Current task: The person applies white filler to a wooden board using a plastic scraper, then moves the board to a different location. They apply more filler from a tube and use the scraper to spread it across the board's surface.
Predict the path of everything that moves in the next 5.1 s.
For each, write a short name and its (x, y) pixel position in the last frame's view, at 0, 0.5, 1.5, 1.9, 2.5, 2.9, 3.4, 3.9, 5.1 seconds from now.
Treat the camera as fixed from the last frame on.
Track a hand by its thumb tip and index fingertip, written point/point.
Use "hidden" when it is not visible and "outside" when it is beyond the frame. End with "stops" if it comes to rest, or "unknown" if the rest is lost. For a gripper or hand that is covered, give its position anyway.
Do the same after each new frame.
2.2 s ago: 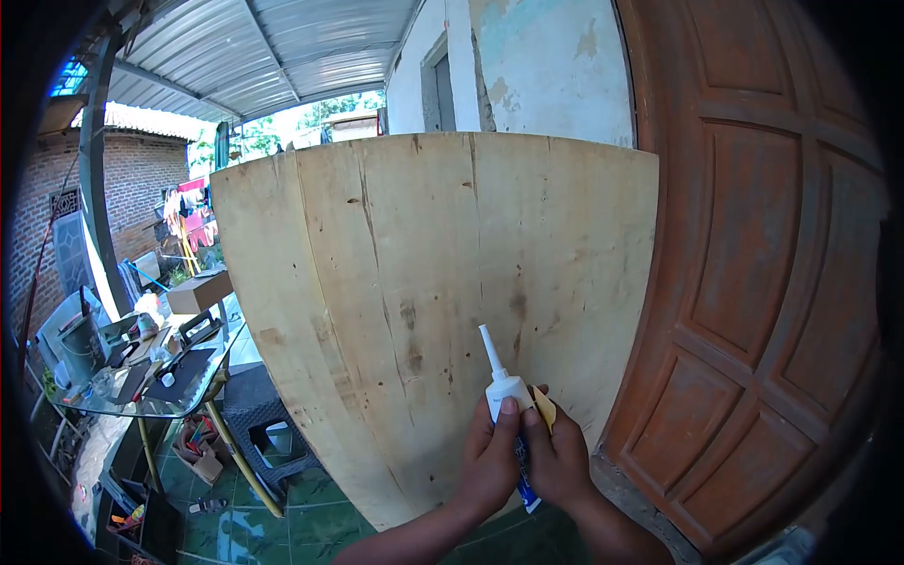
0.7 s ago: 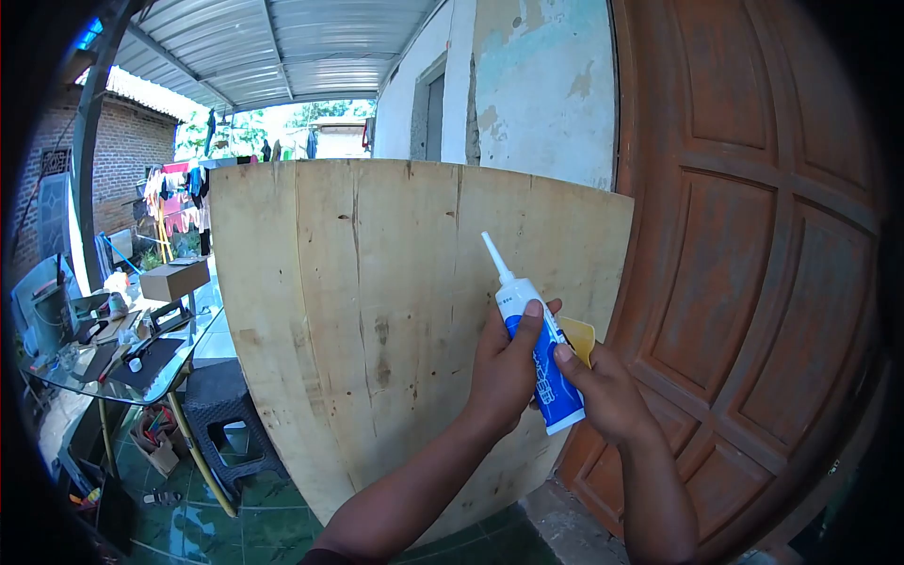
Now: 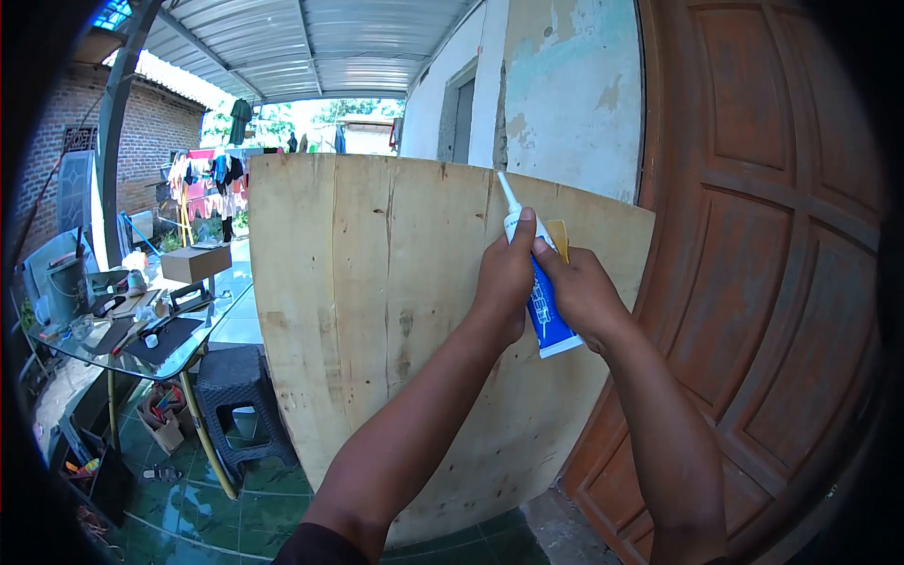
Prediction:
blue and white filler tube: (540, 282) (539, 280) (545, 269) (545, 268) (548, 268) (549, 273) (551, 285) (520, 340) (531, 468)
yellow plastic scraper: (558, 240) (553, 235) (557, 225) (555, 222) (557, 220) (555, 223) (553, 234) (557, 317) (572, 458)
left hand: (523, 211)/(545, 242) (519, 209)/(542, 238) (520, 199)/(546, 233) (519, 199)/(543, 229) (519, 198)/(542, 230) (519, 204)/(542, 233) (519, 213)/(543, 242) (411, 485)/(424, 474) (276, 459)/(289, 456)
right hand: (540, 241)/(538, 275) (535, 239)/(534, 259) (538, 225)/(541, 269) (536, 222)/(541, 266) (538, 221)/(544, 264) (538, 227)/(545, 269) (536, 238)/(540, 280) (543, 310)/(516, 328) (563, 450)/(534, 454)

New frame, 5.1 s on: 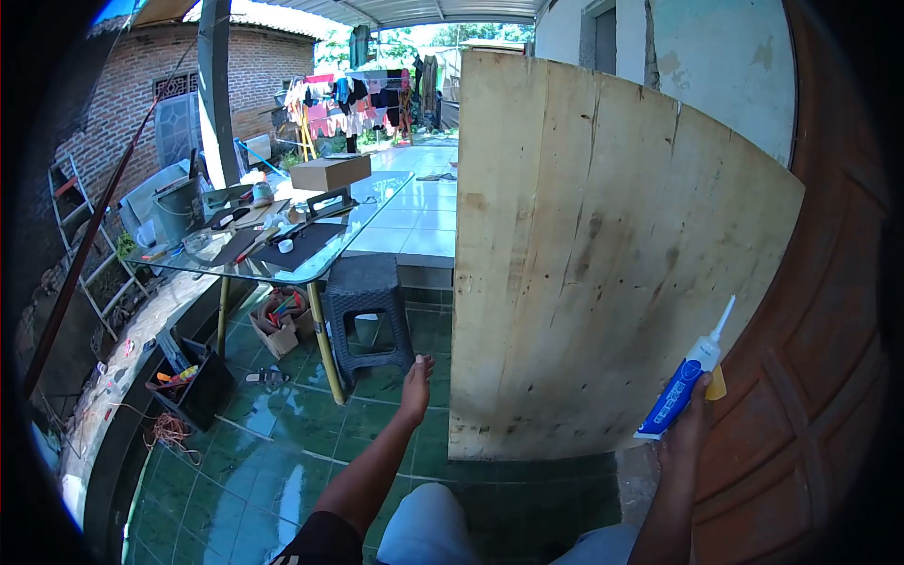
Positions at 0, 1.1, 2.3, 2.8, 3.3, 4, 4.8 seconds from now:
blue and white filler tube: (679, 387) (695, 417) (705, 443) (706, 460) (704, 460) (678, 469) (711, 248)
yellow plastic scraper: (715, 384) (719, 421) (728, 450) (730, 466) (728, 466) (707, 469) (739, 219)
dark plastic stool: (366, 308) (349, 293) (436, 368) (441, 375) (445, 380) (448, 357) (448, 357)
left hand: (418, 356)/(428, 355) (351, 292)/(366, 295) (438, 339)/(430, 337) (433, 357)/(431, 355) (441, 375)/(421, 356) (457, 392)/(437, 370) (704, 204)/(706, 215)
right hand: (711, 373)/(683, 375) (712, 413)/(699, 409) (725, 438)/(709, 432) (727, 455)/(713, 449) (726, 458)/(710, 450) (699, 464)/(681, 453) (725, 208)/(713, 227)

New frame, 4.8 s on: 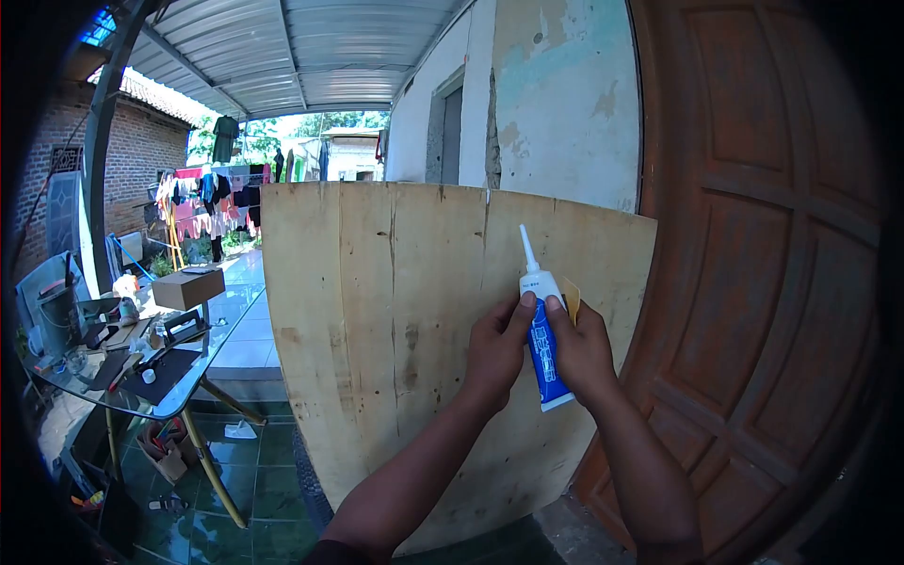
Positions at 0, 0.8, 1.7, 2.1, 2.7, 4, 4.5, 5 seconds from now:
blue and white filler tube: (544, 339) (535, 287) (546, 283) (545, 276) (544, 295) (539, 336) (537, 350) (533, 366)
yellow plastic scraper: (572, 299) (548, 241) (551, 235) (549, 226) (550, 245) (543, 288) (542, 305) (537, 322)
left hand: (527, 298)/(535, 303) (517, 230)/(534, 262) (519, 226)/(542, 263) (518, 223)/(543, 254) (519, 243)/(542, 269) (511, 286)/(536, 314) (510, 304)/(535, 328) (506, 319)/(532, 342)
right hand: (552, 296)/(544, 314) (534, 241)/(531, 270) (539, 235)/(537, 267) (537, 231)/(537, 265) (535, 251)/(536, 283) (531, 294)/(534, 323) (530, 311)/(531, 338) (525, 328)/(524, 353)

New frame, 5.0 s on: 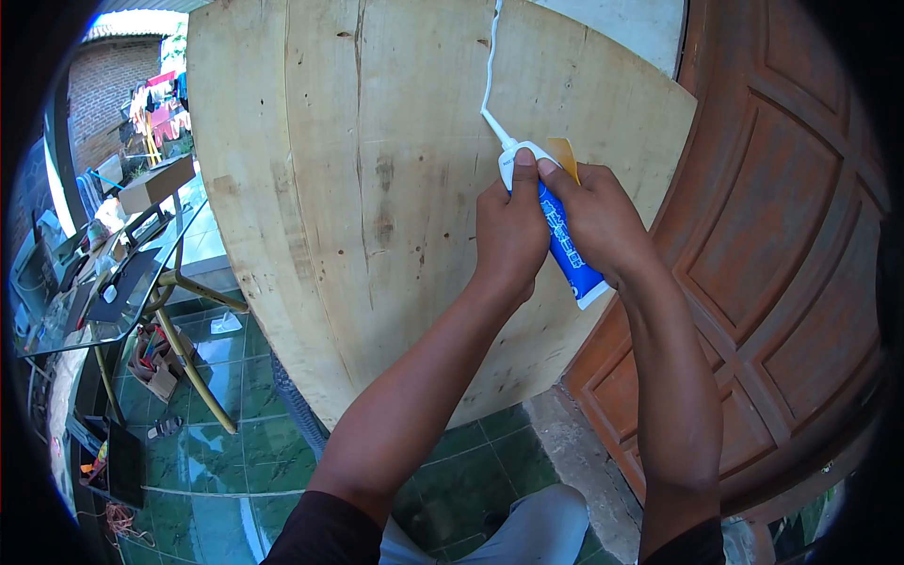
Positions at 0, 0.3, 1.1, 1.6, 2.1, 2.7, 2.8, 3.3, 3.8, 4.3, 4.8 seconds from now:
blue and white filler tube: (554, 222) (549, 235) (469, 460) (457, 188) (423, 83) (423, 89) (422, 87) (427, 89) (426, 115) (423, 147) (423, 176)
yellow plastic scraper: (564, 160) (559, 174) (486, 449) (487, 103) outside (433, 6) (431, 4) (431, 1) (435, 27) (434, 56) (431, 83)
left hand: (520, 149)/(553, 189) (519, 166)/(549, 204) (472, 439)/(476, 438) (420, 91)/(464, 147) outside/(428, 56) outside/(424, 65) outside/(424, 65) (380, 2)/(434, 57) (379, 25)/(428, 78) (378, 57)/(425, 109) (376, 85)/(429, 133)
right hand: (547, 165)/(541, 203) (545, 180)/(540, 218) (473, 445)/(472, 434) (455, 94)/(463, 147) outside/(419, 59) (411, 8)/(421, 64) (411, 7)/(421, 64) (410, 5)/(420, 65) (407, 32)/(421, 93) (404, 62)/(415, 119) (406, 90)/(416, 146)

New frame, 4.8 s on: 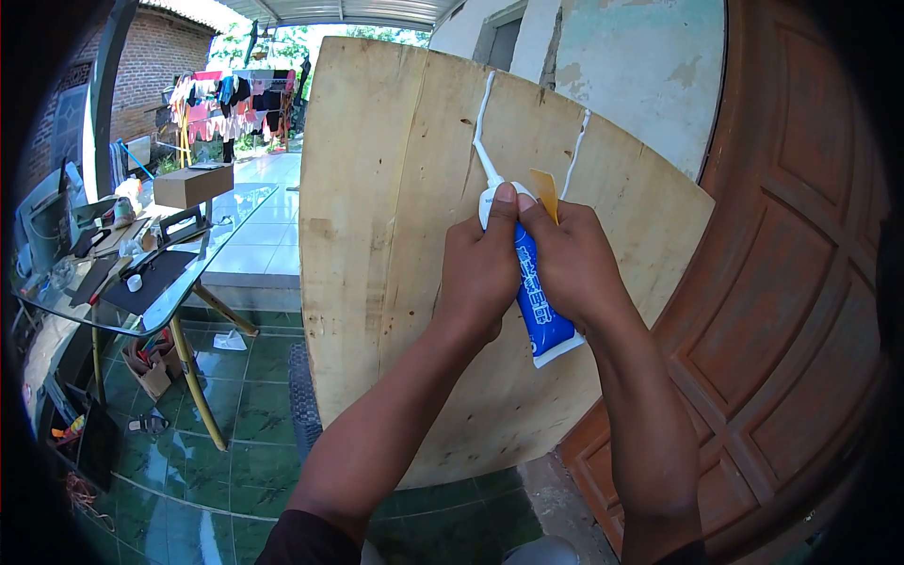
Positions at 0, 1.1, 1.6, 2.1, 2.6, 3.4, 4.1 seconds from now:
blue and white filler tube: (525, 271) (505, 328) (490, 355) (485, 373) (475, 393) (463, 412) (453, 434)
yellow plastic scraper: (545, 195) (518, 262) (503, 294) (496, 314) (484, 340) (475, 365) (464, 389)
left hand: (501, 185)/(532, 234) (480, 256)/(508, 292) (466, 287)/(493, 332) (462, 309)/(489, 344) (450, 335)/(478, 363) (445, 361)/(466, 386) (437, 385)/(457, 404)
right hand: (527, 198)/(519, 243) (503, 266)/(496, 300) (489, 297)/(489, 328) (483, 318)/(482, 342) (473, 342)/(469, 362) (463, 367)/(461, 384) (453, 390)/(450, 400)

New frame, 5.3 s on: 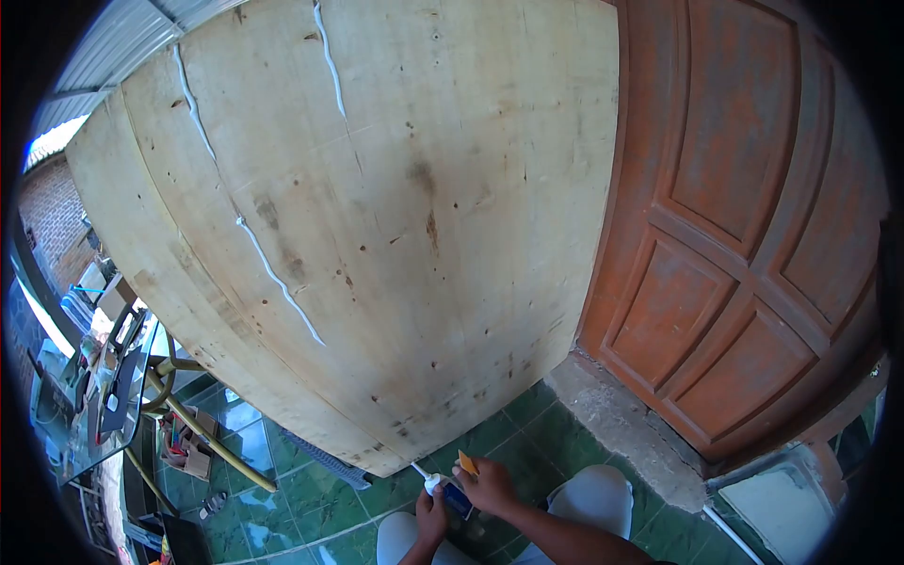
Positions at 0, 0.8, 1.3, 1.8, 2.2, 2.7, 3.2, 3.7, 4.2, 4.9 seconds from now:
blue and white filler tube: (451, 494) (520, 459) (504, 473) (466, 504) stops
yellow plastic scraper: (468, 465) (496, 446) (493, 438) (453, 118) outside outside outside (343, 30) (370, 151) (403, 223)
left hand: (438, 486)/(444, 483) (501, 448)/(493, 451) (460, 470)/(457, 469) (155, 356)/(146, 340) (138, 297)/(150, 277) stops
right hand: (458, 469)/(462, 463) (501, 459)/(497, 465) (503, 448)/(510, 440) (423, 108)/(415, 85) outside outside outside (367, 33)/(318, 15) (380, 155)/(347, 131) (403, 226)/(377, 205)

